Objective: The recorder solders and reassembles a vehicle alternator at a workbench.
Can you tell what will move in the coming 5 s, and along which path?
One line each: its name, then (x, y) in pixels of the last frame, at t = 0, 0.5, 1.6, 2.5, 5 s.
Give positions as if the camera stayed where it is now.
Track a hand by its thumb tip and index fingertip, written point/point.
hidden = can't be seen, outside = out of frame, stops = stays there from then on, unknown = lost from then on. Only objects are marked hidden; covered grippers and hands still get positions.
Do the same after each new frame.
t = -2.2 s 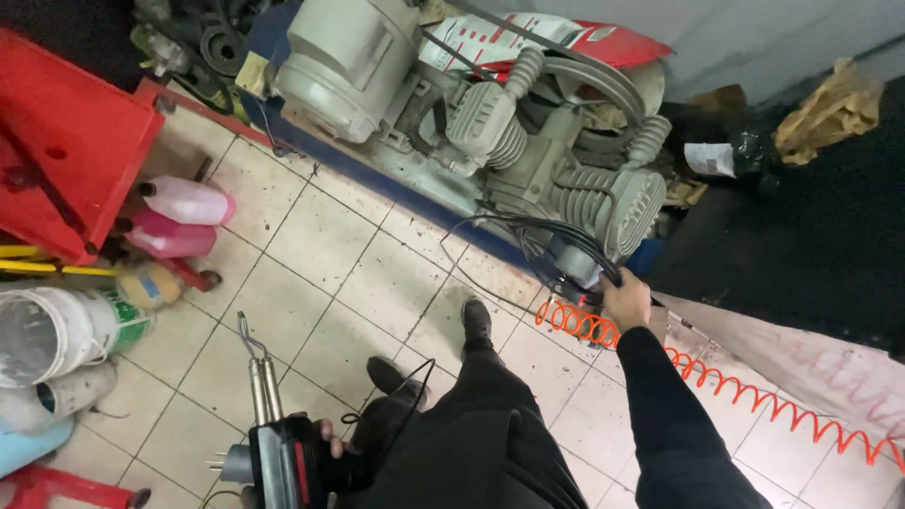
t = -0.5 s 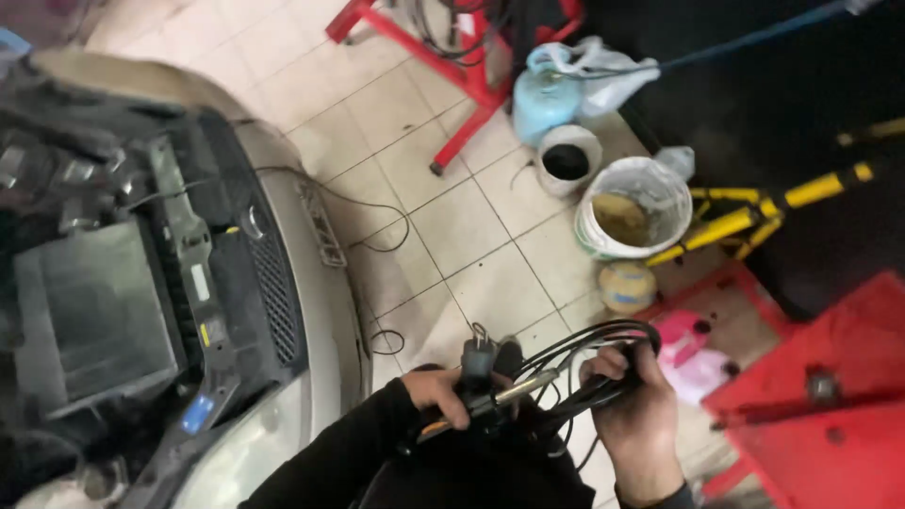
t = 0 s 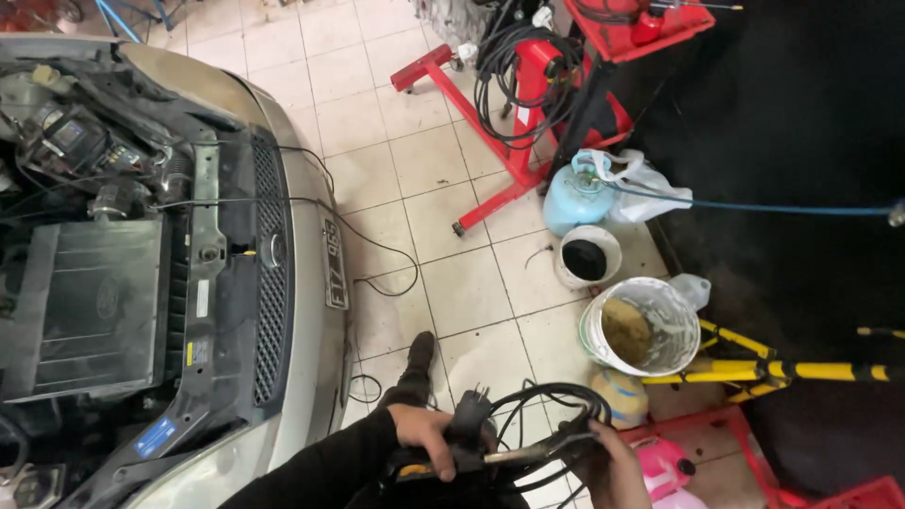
black soldering gun: (450, 467) (388, 306) (315, 12) outside outside
black extension cord: (549, 424) hidden (507, 76) (451, 3) (359, 4)
left hand: (444, 480)/(489, 461) (388, 307)/(434, 298) outside/(333, 6) outside outside

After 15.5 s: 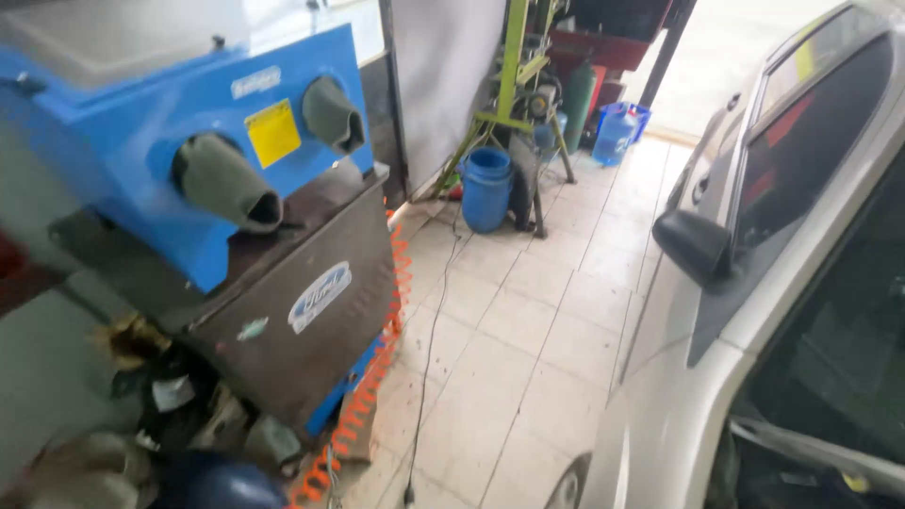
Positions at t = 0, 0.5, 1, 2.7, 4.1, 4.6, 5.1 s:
black soldering gun: hidden (469, 219) (538, 108) hidden hidden hidden (639, 109)

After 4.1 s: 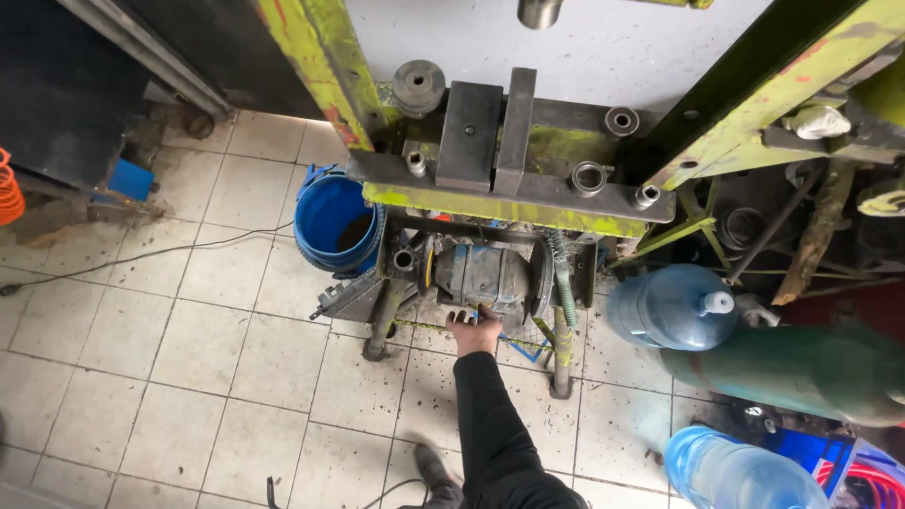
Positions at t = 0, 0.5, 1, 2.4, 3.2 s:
black soldering gun: hidden hidden outside (424, 385) (414, 387)
right hand: (491, 298)/(481, 291) (476, 311)/(476, 302) outside (420, 393)/(424, 383) (408, 389)/(413, 384)

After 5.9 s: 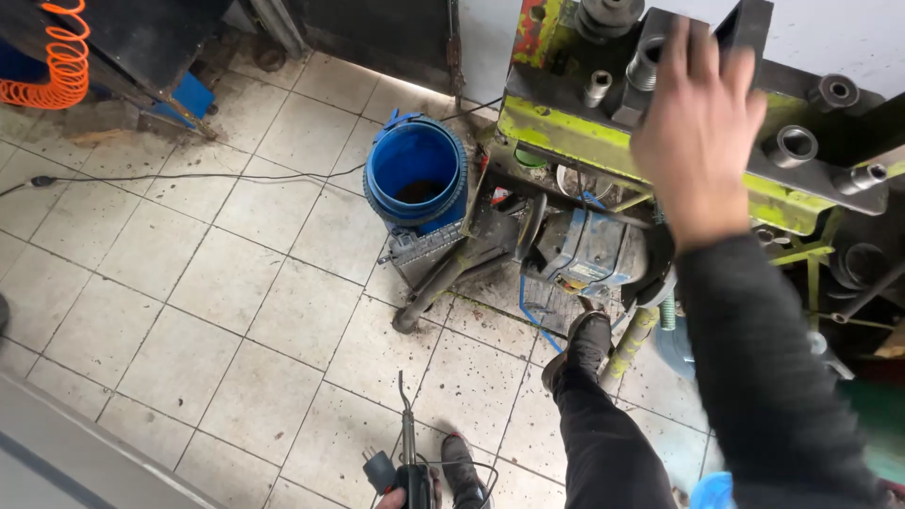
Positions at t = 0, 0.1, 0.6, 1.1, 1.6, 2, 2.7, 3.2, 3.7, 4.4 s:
black soldering gun: (413, 481) (425, 482) (505, 400) (506, 364) (495, 339) (490, 335) (487, 335) (487, 337) (491, 348) (525, 349)
left hand: (400, 480)/(427, 465) (411, 467)/(435, 458) (491, 374)/(508, 379) (519, 349)/(521, 354) (505, 324)/(505, 332) (501, 322)/(500, 330) (498, 323)/(496, 330) (497, 325)/(497, 331) (494, 335)/(497, 339) (518, 335)/(527, 337)
right hand: (654, 119)/(684, 41) (592, 223)/(629, 191) (500, 397)/(494, 383) (504, 364)/(503, 351) (488, 340)/(492, 330) (481, 337)/(487, 329) (478, 338)/(483, 331) (478, 339)/(483, 331) (483, 349)/(492, 335) (516, 349)/(535, 330)

